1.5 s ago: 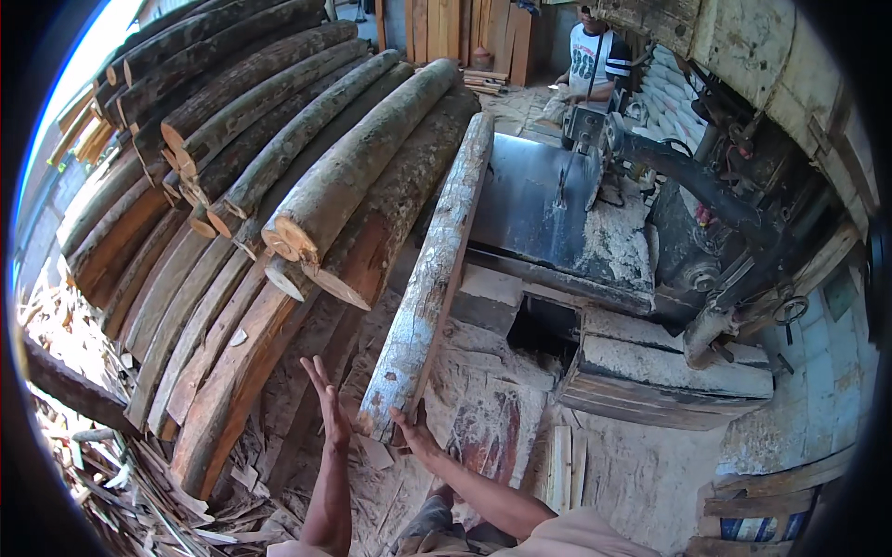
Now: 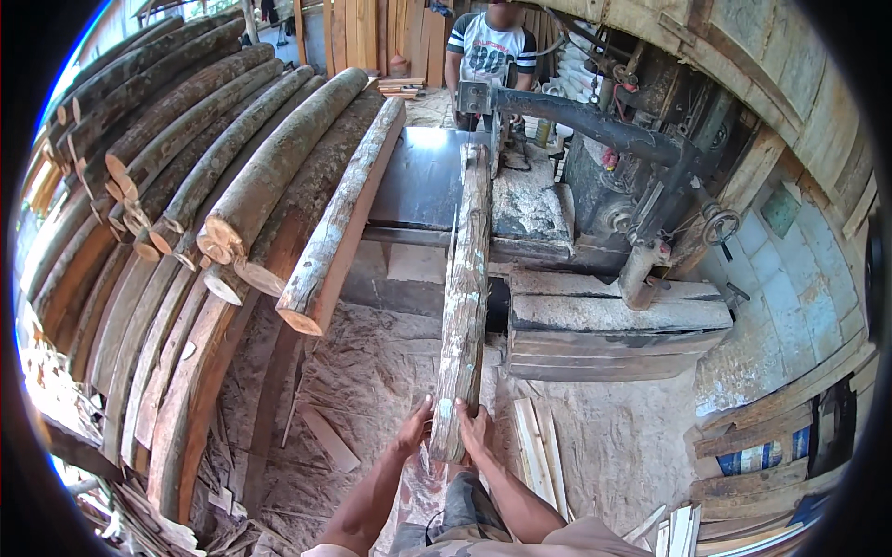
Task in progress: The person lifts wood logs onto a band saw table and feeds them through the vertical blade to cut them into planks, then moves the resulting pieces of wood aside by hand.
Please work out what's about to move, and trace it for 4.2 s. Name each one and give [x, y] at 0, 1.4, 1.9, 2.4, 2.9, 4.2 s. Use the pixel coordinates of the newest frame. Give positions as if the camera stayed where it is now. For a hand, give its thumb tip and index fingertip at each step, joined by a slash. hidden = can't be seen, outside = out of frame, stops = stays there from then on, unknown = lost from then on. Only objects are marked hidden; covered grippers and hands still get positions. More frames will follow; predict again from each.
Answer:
long bark-covered slab: [464, 299] [410, 151] [410, 151] [410, 151] [410, 151] [453, 229]
short wood offcut: hidden [392, 213] [424, 309] hidden hidden hidden
left hand: [428, 401]/[433, 402] [408, 490]/[408, 495] [480, 505]/[483, 509] [368, 533]/[370, 532] [349, 440]/[349, 443] [447, 375]/[442, 363]
right hand: [458, 401]/[472, 410] [391, 222]/[408, 208] [418, 303]/[421, 299] [267, 517]/[247, 500] [434, 347]/[438, 355] [440, 386]/[452, 393]

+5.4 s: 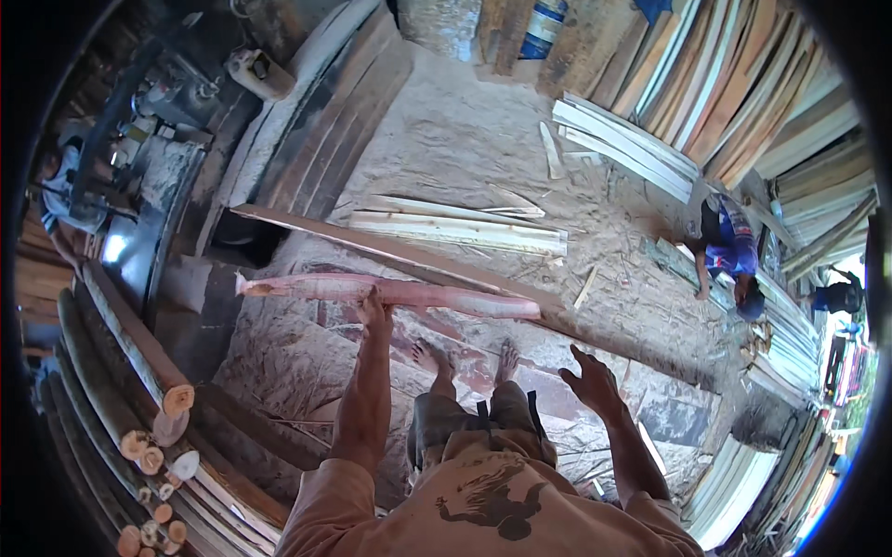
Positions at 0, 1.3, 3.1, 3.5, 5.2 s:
partly squared log with whitish bark: [132, 334] [132, 334] [132, 334] [136, 241] [142, 276]
long bark-covered slab: [387, 291] [421, 231] stops
left hand: [383, 301]/[367, 288] [339, 387]/[333, 380] [157, 294]/[177, 287] [177, 309]/[193, 294] [219, 343]/[231, 331]
right hand: [560, 374]/[574, 344] [423, 310]/[417, 296] [93, 195]/[91, 179] [171, 258]/[186, 244] [417, 304]/[421, 302]

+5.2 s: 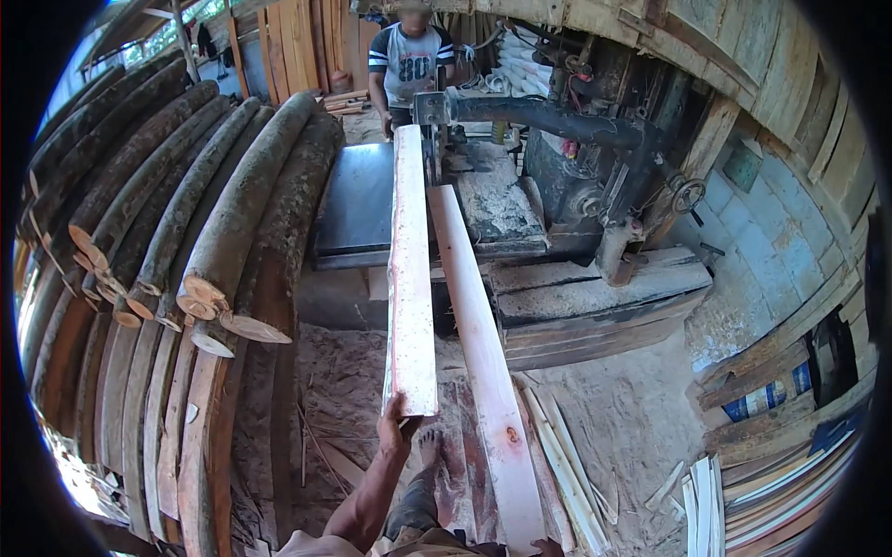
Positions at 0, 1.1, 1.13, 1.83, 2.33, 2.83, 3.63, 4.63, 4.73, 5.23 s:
partly squared log with whitish bark: [411, 265] [434, 135] [434, 135] [434, 135] [411, 198] [414, 290] [414, 287] [426, 150] stops
pale sawn plank: [488, 362] [548, 459] stops
pale sawn plank: hidden hidden hidden hidden [434, 226] [443, 282] [479, 366] [564, 473] stops
left hand: [394, 396]/[407, 395] [365, 477]/[362, 474] [369, 473]/[366, 470] [388, 276]/[398, 292] [390, 334]/[408, 340] [392, 430]/[412, 430] [381, 424]/[413, 419] [354, 487]/[355, 486] [345, 485]/[346, 485] [410, 391]/[407, 395]
right hand: [538, 537]/[534, 531] [504, 468]/[504, 464] [502, 463]/[501, 459] [449, 263]/[450, 267] [444, 314]/[445, 318] [459, 424]/[458, 414] [537, 527]/[530, 524] [512, 483]/[510, 488] [503, 466]/[504, 472] [474, 365]/[476, 369]

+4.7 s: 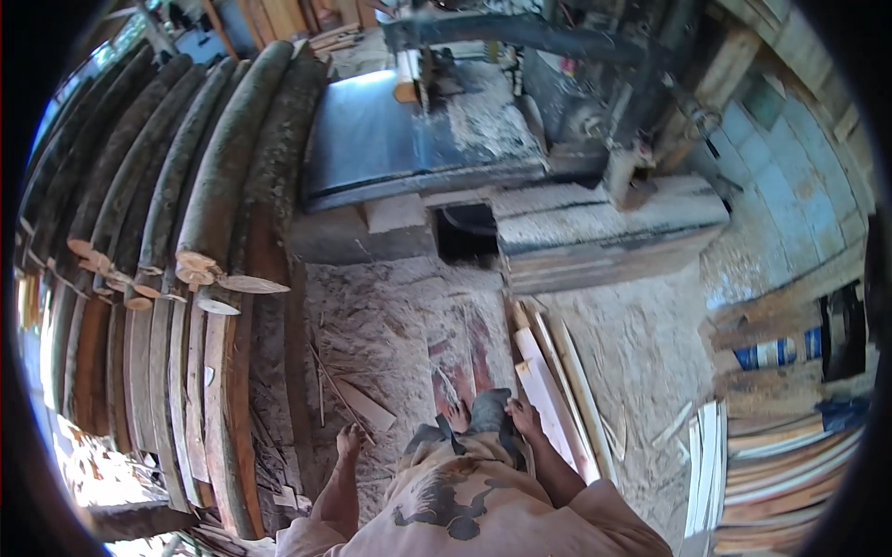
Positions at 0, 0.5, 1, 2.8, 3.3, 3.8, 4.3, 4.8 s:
partly squared log with whitish bark: [406, 72] [406, 72] [392, 110] [399, 95] [399, 95] [399, 95] [400, 115] [403, 154]
pale sawn plank: hidden hidden hidden [502, 320] [592, 365] stops
left hand: [356, 426]/[358, 425] [411, 326]/[410, 329] [384, 215]/[404, 232] [493, 309]/[486, 299] [476, 430]/[475, 422] [359, 396]/[359, 397] [384, 198]/[392, 214] [396, 271]/[415, 279]
right hand: [507, 401]/[508, 406] [475, 296]/[478, 299] [426, 199]/[433, 203] [570, 535]/[585, 522] [584, 464]/[583, 462] [508, 351]/[508, 351] [431, 179]/[437, 186] [431, 267]/[434, 266]

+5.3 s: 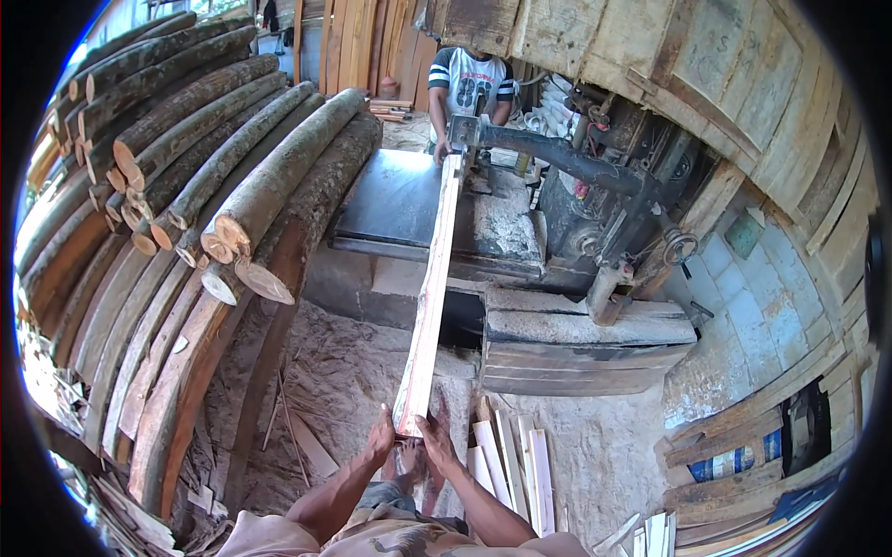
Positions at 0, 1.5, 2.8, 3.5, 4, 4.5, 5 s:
partly squared log with whitish bark: [431, 292] hidden [449, 207] [436, 288] [423, 419] outside hidden
pale sawn plank: [442, 295] [537, 522] stops
pale sawn plank: hidden hidden hidden hidden [449, 362] [518, 524] [518, 524]
left hand: [383, 408]/[401, 423] [402, 480]/[404, 475] [425, 281]/[434, 305] [400, 400]/[415, 421] [397, 500]/[426, 515] outside outside
right hand: [421, 420]/[421, 411] [509, 548]/[521, 547] [442, 277]/[445, 285] [422, 401]/[427, 397] [449, 530]/[473, 515] outside unknown

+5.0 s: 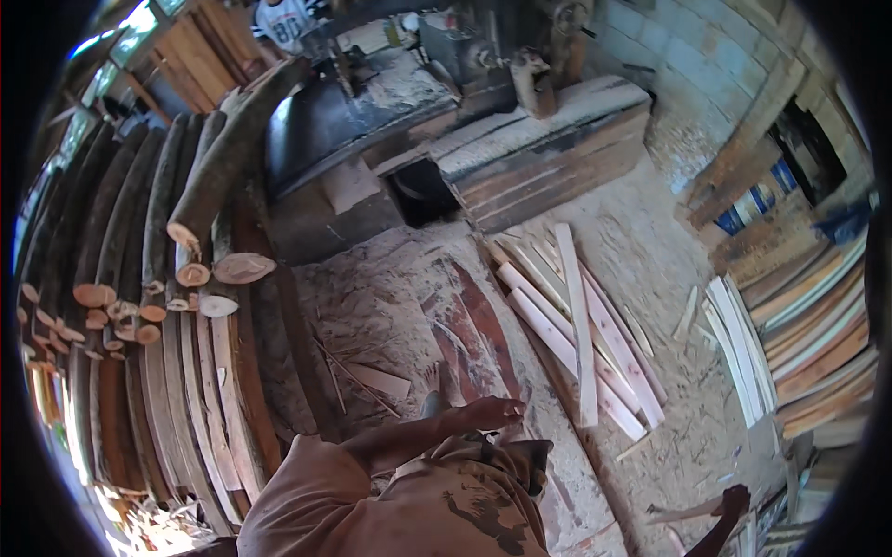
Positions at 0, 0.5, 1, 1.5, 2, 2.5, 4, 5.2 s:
round log with smooth bark: [234, 146] [234, 146] [268, 135] [279, 132] stops
stick with swab tip: hidden hidden [525, 76] [555, 95] [455, 116] [322, 135] [534, 86] [534, 86]
left hand: [519, 420]/[519, 405] [339, 288]/[341, 284] [291, 219]/[291, 230] [291, 231]/[286, 231] [307, 275]/[307, 278] [355, 377]/[363, 380] [417, 341]/[419, 343] [304, 165]/[317, 177]
right hand: [726, 483]/[731, 482] [487, 291]/[489, 286] [530, 94]/[534, 90] [572, 112]/[578, 115] [483, 155]/[487, 148] [334, 150]/[337, 152] [459, 279]/[460, 277] [360, 125]/[369, 138]

